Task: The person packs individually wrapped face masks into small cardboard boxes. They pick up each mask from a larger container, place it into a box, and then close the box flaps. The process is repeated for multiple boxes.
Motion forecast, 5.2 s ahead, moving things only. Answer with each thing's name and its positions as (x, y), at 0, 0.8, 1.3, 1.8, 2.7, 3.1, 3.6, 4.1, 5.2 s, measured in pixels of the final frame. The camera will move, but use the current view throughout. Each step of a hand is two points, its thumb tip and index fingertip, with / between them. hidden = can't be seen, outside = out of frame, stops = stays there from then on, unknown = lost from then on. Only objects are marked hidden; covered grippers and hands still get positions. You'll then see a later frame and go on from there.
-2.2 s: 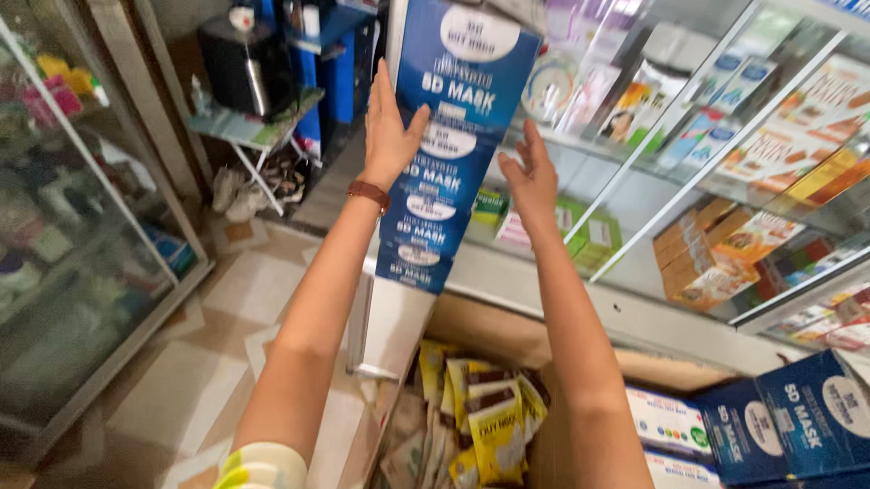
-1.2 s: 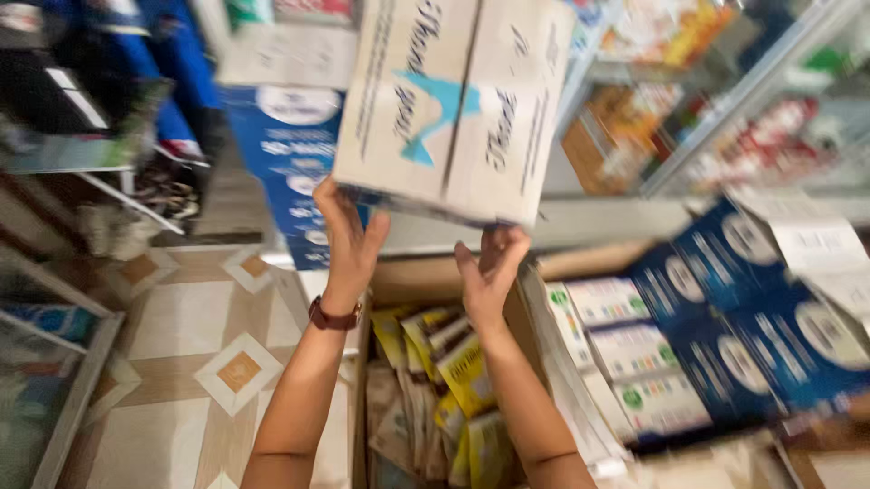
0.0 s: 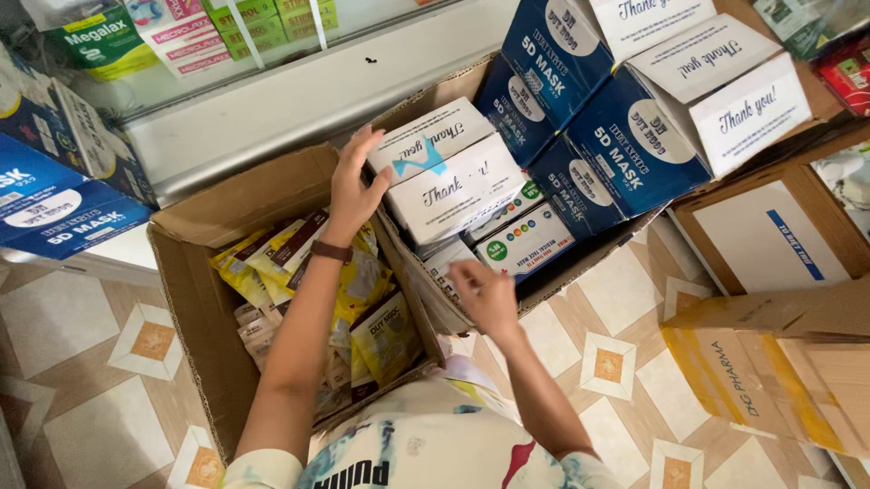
blue 5D mask cardboard box: (446, 174) (458, 182) (443, 171) (442, 162) (431, 175) (428, 179) (441, 174) (430, 176) (430, 176)
yellow Duy Ngoc mask packet: hidden hidden hidden (326, 287) (326, 287) (326, 287) (326, 287) (355, 274) (349, 209)
left hand: (386, 170)/(378, 136) (408, 196)/(391, 148) (358, 120)/(324, 97) (474, 168)/(458, 175) (446, 256)/(417, 217) (405, 264)/(370, 225) (336, 275)/(303, 247) (395, 325)/(378, 319) (390, 310)/(381, 321)
right hand: (455, 273)/(451, 266) (493, 244)/(507, 241) (469, 263)/(481, 246) (466, 203)/(472, 189) (505, 187)/(512, 157) (495, 195)/(513, 153) (512, 197)/(538, 152) (514, 248)/(511, 228) (417, 267)/(395, 242)

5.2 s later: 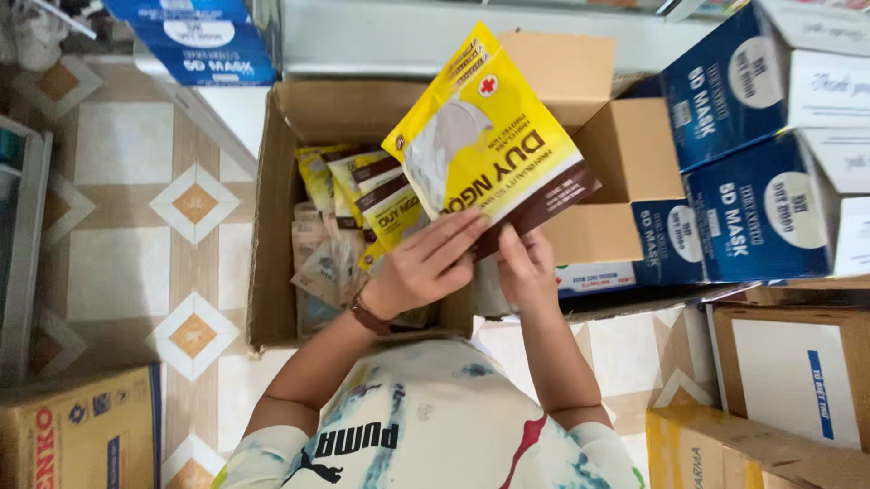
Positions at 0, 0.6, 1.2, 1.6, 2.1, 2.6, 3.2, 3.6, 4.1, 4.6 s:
yellow Duy Ngoc mask packet: (487, 143) (541, 136) (606, 120) (535, 159) (525, 176) (517, 179) (515, 179) (515, 179) (515, 179) hidden
yellow Duy Ngoc mask packet: (394, 213) (394, 213) (394, 213) (394, 213) (394, 213) (394, 213) (390, 229) (395, 220) (337, 153) (496, 114)
left hand: (466, 253)/(456, 259) (476, 171)/(469, 132) (461, 161)/(456, 124) (449, 179)/(446, 147) (449, 180)/(448, 148) (452, 180)/(448, 148) (368, 239)/(343, 242) (386, 232)/(375, 231) (311, 187)/(302, 174) (460, 190)/(453, 159)
right hand: (508, 229)/(495, 199) (580, 168)/(588, 154) (648, 118)/(661, 108) (566, 150)/(572, 133) (549, 170)/(566, 148) (511, 217)/(504, 214) (526, 203)/(532, 189) (524, 204)/(522, 201) (525, 202)/(525, 195) (534, 158)/(541, 127)

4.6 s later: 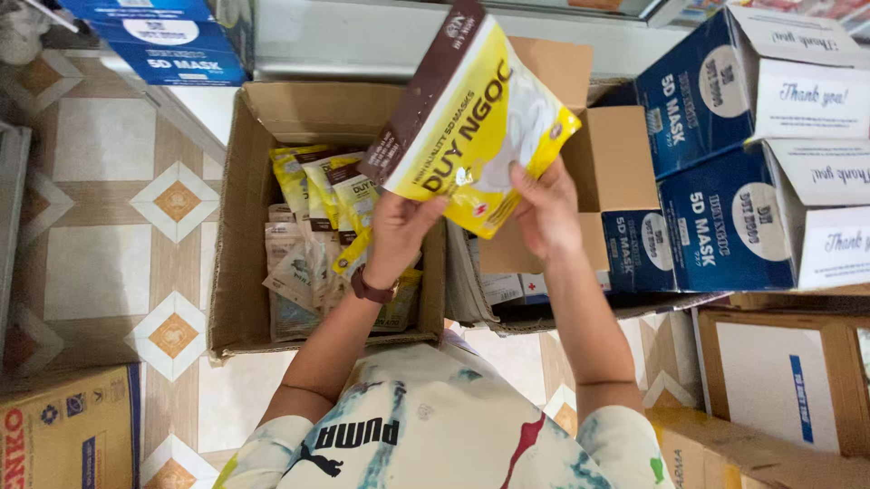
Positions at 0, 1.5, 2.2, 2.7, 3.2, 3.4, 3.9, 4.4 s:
yellow Duy Ngoc mask packet: (476, 122) (510, 185) (500, 189) stops
yellow Duy Ngoc mask packet: (356, 254) (356, 254) (356, 254) (380, 261) (378, 241) (344, 222) (384, 193) (542, 141)
left hand: (441, 198)/(435, 165) (439, 208)/(439, 183) (365, 202)/(362, 193) (387, 297)/(373, 283) (363, 240)/(365, 234) (309, 214)/(317, 198) (310, 184)/(337, 167) (413, 166)/(409, 125)
right hand: (517, 168)/(526, 135) (526, 195)/(525, 174) (489, 209)/(495, 202) (494, 211)/(495, 215) (498, 211)/(499, 213) (498, 212)/(499, 209) (485, 218)/(510, 164) (535, 206)/(538, 188)

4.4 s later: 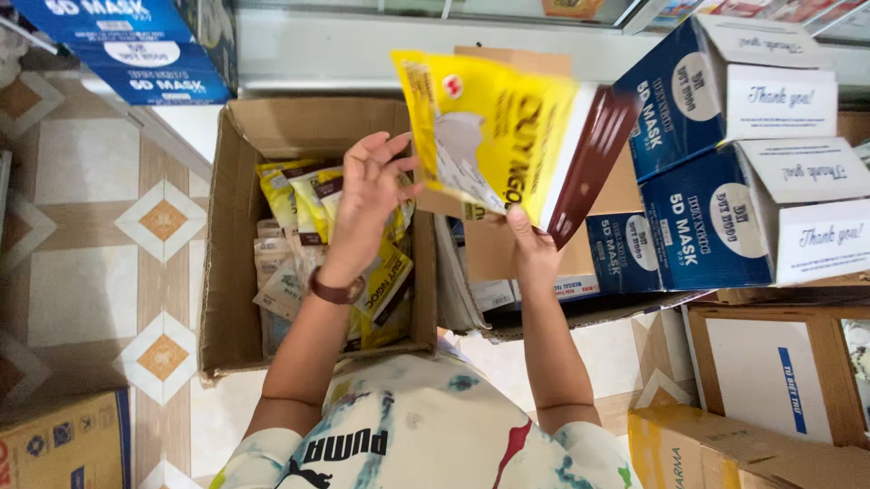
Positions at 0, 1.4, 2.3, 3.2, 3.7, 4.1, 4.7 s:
yellow Duy Ngoc mask packet: (514, 143) (510, 167) (492, 182) stops
yellow Duy Ngoc mask packet: (383, 280) (383, 280) (383, 280) (383, 280) (374, 276) (344, 231) (312, 220)
left hand: (390, 173)/(385, 133) (432, 201)/(430, 173) (429, 200)/(426, 171) (360, 267)/(341, 256) (364, 278)/(353, 269) (321, 246)/(313, 229) (294, 233)/(261, 233)
right hand: (513, 206)/(515, 188) (544, 173)/(546, 148) (501, 216)/(495, 201) (490, 217)/(487, 216) (493, 218)/(490, 216) (501, 218)/(499, 216) (502, 219)/(500, 209)

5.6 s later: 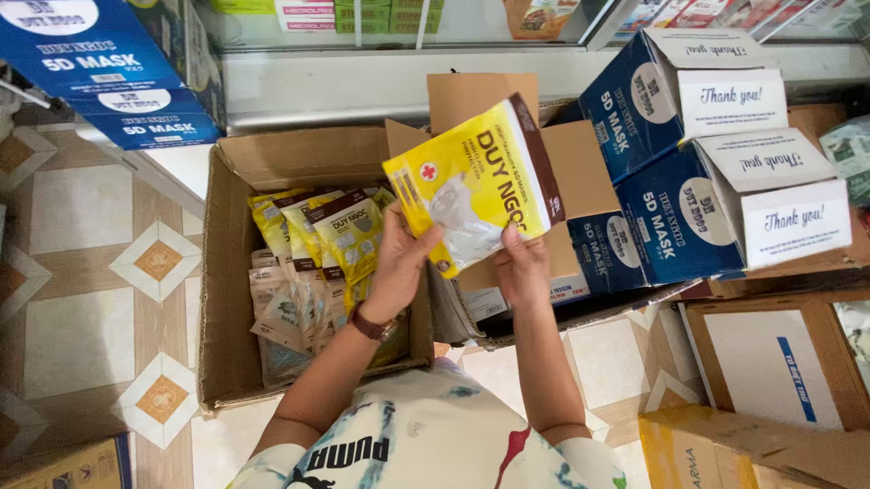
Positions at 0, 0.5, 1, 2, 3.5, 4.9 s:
yellow Duy Ngoc mask packet: (473, 185) (505, 179) (525, 119) (478, 194) (456, 194) (456, 194)
yellow Duy Ngoc mask packet: (349, 232) (349, 232) (349, 232) (349, 232) (355, 245) (280, 183)
left hand: (433, 229)/(421, 204) (437, 233)/(445, 219) (452, 264)/(455, 236) (453, 279)/(456, 240) (360, 273)/(353, 265) (302, 221)/(329, 204)
right hand: (512, 229)/(511, 206) (530, 209)/(539, 180) (570, 121)/(568, 93) (480, 162)/(467, 152) (470, 232)/(468, 228) (477, 222)/(476, 215)

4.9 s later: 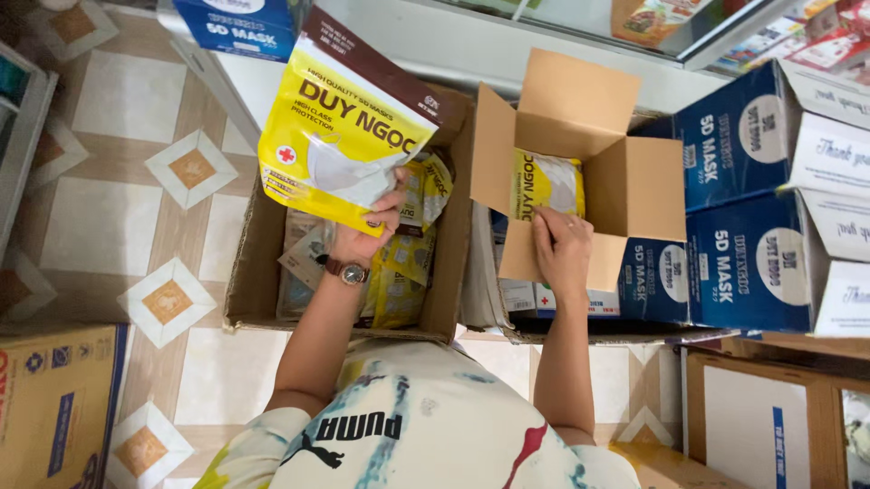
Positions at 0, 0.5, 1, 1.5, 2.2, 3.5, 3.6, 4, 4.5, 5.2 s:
yellow Duy Ngoc mask packet: (347, 125) (474, 149) (616, 149) (568, 180) (541, 191) stops
yellow Duy Ngoc mask packet: hidden hidden (410, 185) (410, 185) (410, 185) (383, 201) (383, 202) (385, 199) (362, 141) (479, 144)
left hand: (362, 169)/(392, 159) (465, 197)/(501, 205) (512, 245)/(527, 224) (513, 259)/(520, 233) (507, 257)/(520, 229) (367, 225)/(353, 209) (363, 227)/(339, 215) (369, 223)/(361, 224) (324, 172)/(324, 164) (385, 186)/(401, 153)
right hand: (535, 217)/(536, 209) (560, 225)/(570, 186) (656, 207)/(643, 200) (598, 214)/(578, 211) (622, 219)/(617, 212) (520, 223)/(517, 219) (521, 223)/(518, 220) (523, 223)/(519, 220) (523, 222)/(523, 216) (516, 223)/(513, 192)

